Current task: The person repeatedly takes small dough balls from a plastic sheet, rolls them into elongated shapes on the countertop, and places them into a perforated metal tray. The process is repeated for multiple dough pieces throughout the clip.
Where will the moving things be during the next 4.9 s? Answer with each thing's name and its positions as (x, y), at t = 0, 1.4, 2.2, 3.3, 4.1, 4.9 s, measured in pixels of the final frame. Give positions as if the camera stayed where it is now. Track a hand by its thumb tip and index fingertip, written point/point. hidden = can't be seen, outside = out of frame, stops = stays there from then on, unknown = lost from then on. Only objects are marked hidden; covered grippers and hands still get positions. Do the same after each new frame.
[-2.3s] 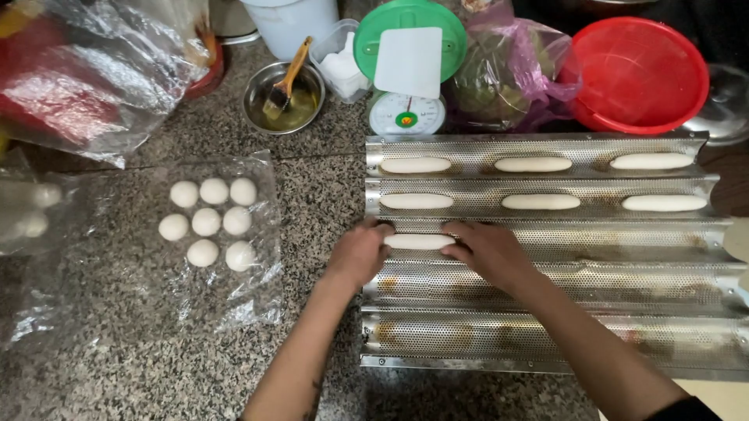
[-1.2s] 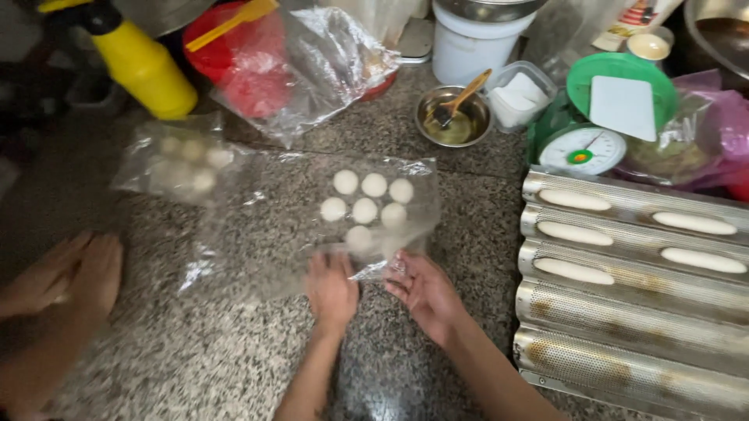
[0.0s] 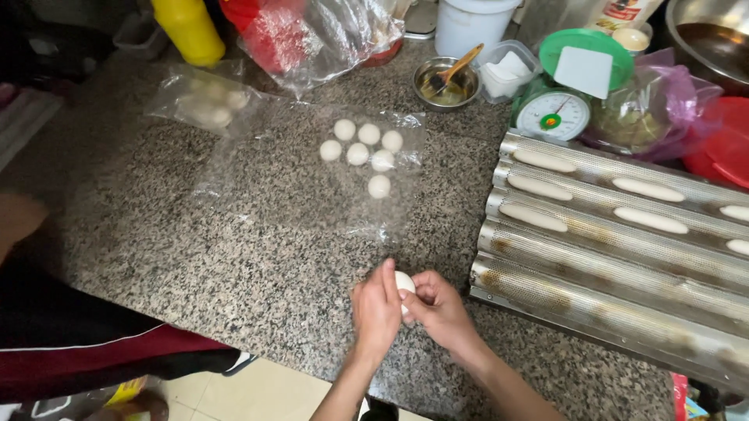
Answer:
white dough piece: (403, 288) (420, 300) (397, 284) (398, 283) (399, 288) (397, 291)
left hand: (389, 264)/(400, 287) (425, 305)/(421, 307) (383, 326)/(391, 302) (398, 323)/(399, 290) (387, 327)/(400, 301) (399, 335)/(396, 305)
right hand: (403, 296)/(404, 293) (463, 253)/(415, 256) (405, 330)/(400, 301) (405, 324)/(402, 295) (403, 323)/(402, 300) (411, 332)/(405, 308)

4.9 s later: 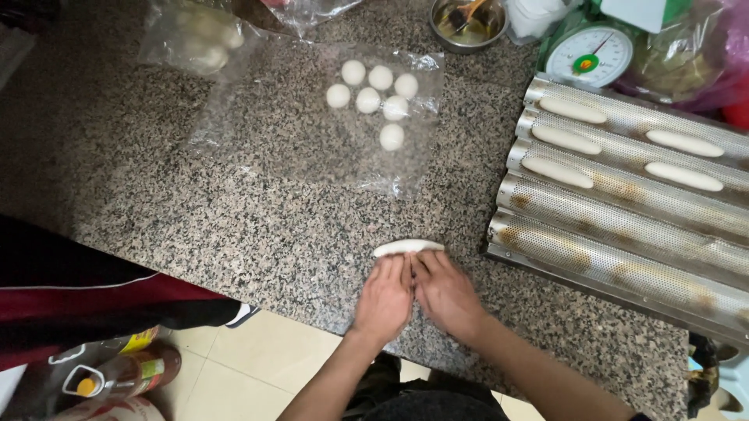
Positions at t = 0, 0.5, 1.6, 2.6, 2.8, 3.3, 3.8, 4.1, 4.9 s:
white dough piece: (408, 247) (410, 252) (417, 309) (412, 245) (413, 246) (414, 250) (416, 255) (418, 270) (423, 316)
left hand: (408, 290)/(406, 261) (408, 293)/(412, 262) (424, 355)/(408, 311) (425, 202)/(400, 176) (421, 275)/(416, 236) (433, 210)/(417, 186) (433, 215)/(413, 193) (423, 338)/(423, 296) (403, 327)/(395, 272)
right hand: (421, 288)/(415, 264) (415, 289)/(411, 261) (407, 341)/(402, 312) (417, 203)/(436, 177) (411, 276)/(415, 244) (414, 212)/(429, 183) (419, 220)/(433, 188) (417, 337)/(419, 295) (447, 338)/(455, 283)

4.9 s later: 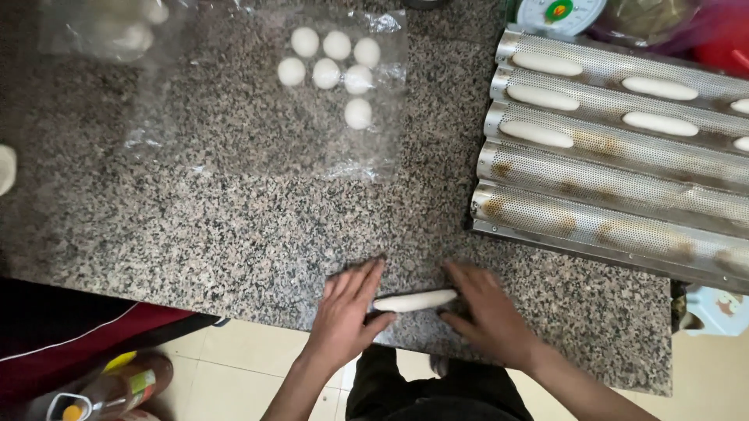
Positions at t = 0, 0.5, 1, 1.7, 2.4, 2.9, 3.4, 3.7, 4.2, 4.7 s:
white dough piece: (415, 301) (523, 280) (656, 182) (656, 159) stops
white dough piece: (358, 113) (358, 113) (358, 113) (358, 113) (358, 113) (390, 142) (431, 220) (415, 229) (415, 215) (426, 233)
left hand: (396, 316)/(381, 260) (511, 295)/(504, 267) (629, 185)/(631, 176) (635, 176)/(640, 152) (339, 132)/(329, 82) (394, 150)/(386, 132) (413, 188)/(416, 222) (392, 199)/(413, 216) (386, 202)/(415, 221) (420, 176)/(442, 205)
right hand: (441, 318)/(443, 261) (540, 295)/(531, 283) (681, 199)/(677, 187) (696, 196)/(688, 179) (386, 262)/(375, 226) (406, 230)/(400, 220) (430, 220)/(430, 217) (418, 216)/(397, 222) (425, 183)/(409, 218) (434, 176)/(406, 211)

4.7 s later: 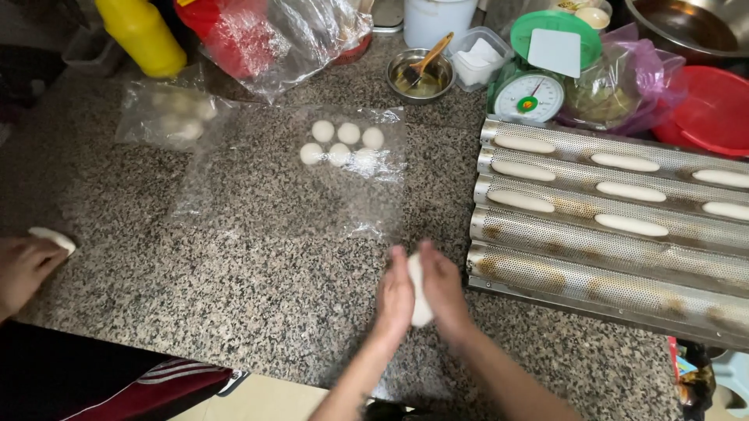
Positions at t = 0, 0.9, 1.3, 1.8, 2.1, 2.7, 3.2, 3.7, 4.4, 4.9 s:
white dough piece: (419, 290) (397, 269) (396, 265) (396, 269) (399, 274) (399, 273) (398, 282) (397, 283) (396, 288) (403, 298)
left hand: (412, 240)/(436, 267) (386, 311)/(393, 286) (400, 295)/(399, 273) (400, 306)/(398, 279) (399, 307)/(397, 280) (384, 306)/(395, 282) (397, 312)/(396, 284) (399, 321)/(399, 293) (396, 318)/(396, 294) (403, 321)/(397, 317)
right hand: (424, 240)/(402, 271) (404, 317)/(404, 286) (405, 297)/(400, 275) (409, 307)/(403, 284) (414, 295)/(406, 279) (409, 300)/(402, 279) (410, 305)/(403, 284) (413, 309)/(407, 293) (415, 311)/(407, 289) (421, 327)/(415, 313)

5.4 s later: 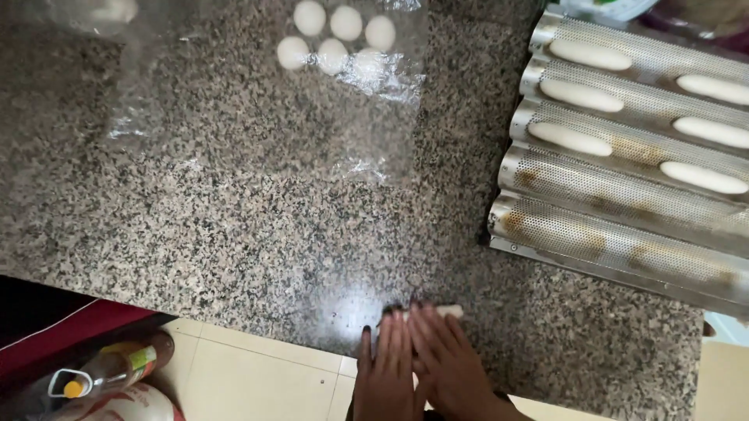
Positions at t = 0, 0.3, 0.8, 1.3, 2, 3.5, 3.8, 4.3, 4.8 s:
white dough piece: (426, 312) (396, 245) hidden hidden hidden (529, 404) outside outside outside
left hand: (425, 362)/(412, 321) (402, 183)/(365, 156) (404, 238)/(386, 201) (431, 348)/(421, 304) (422, 258)/(409, 216) (428, 338)/(432, 318) (605, 345)/(601, 306) outside outside
right hand: (409, 362)/(403, 322) (386, 184)/(409, 147) (403, 239)/(415, 196) (409, 346)/(413, 301) (405, 259)/(414, 218) (458, 346)/(457, 323) (645, 348)/(631, 325) outside outside

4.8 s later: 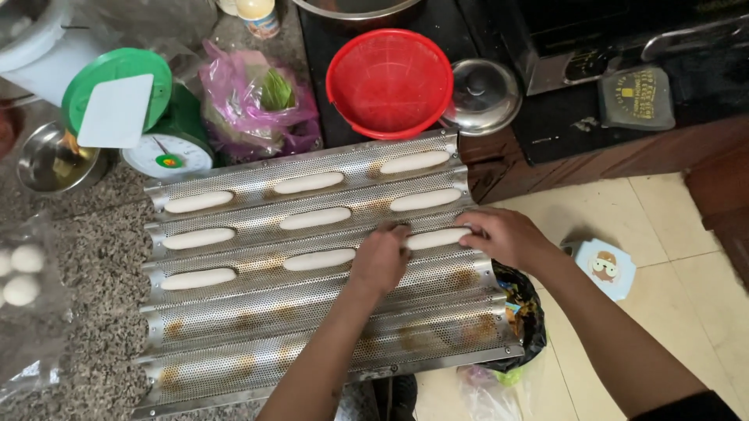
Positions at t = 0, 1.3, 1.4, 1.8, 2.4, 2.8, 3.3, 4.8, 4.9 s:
white dough piece: (437, 239) hidden hidden hidden hidden hidden (180, 393) stops
clear plastic sheet: (26, 304) outside outside outside outside stops
left hand: (405, 254)/(410, 234) outside outside outside outside/(62, 398) outside outside outside outside
right hand: (463, 242)/(457, 225) outside outside/(23, 413) outside/(6, 409) outside/(77, 406) outside outside (89, 402)/(140, 374) outside/(78, 408)

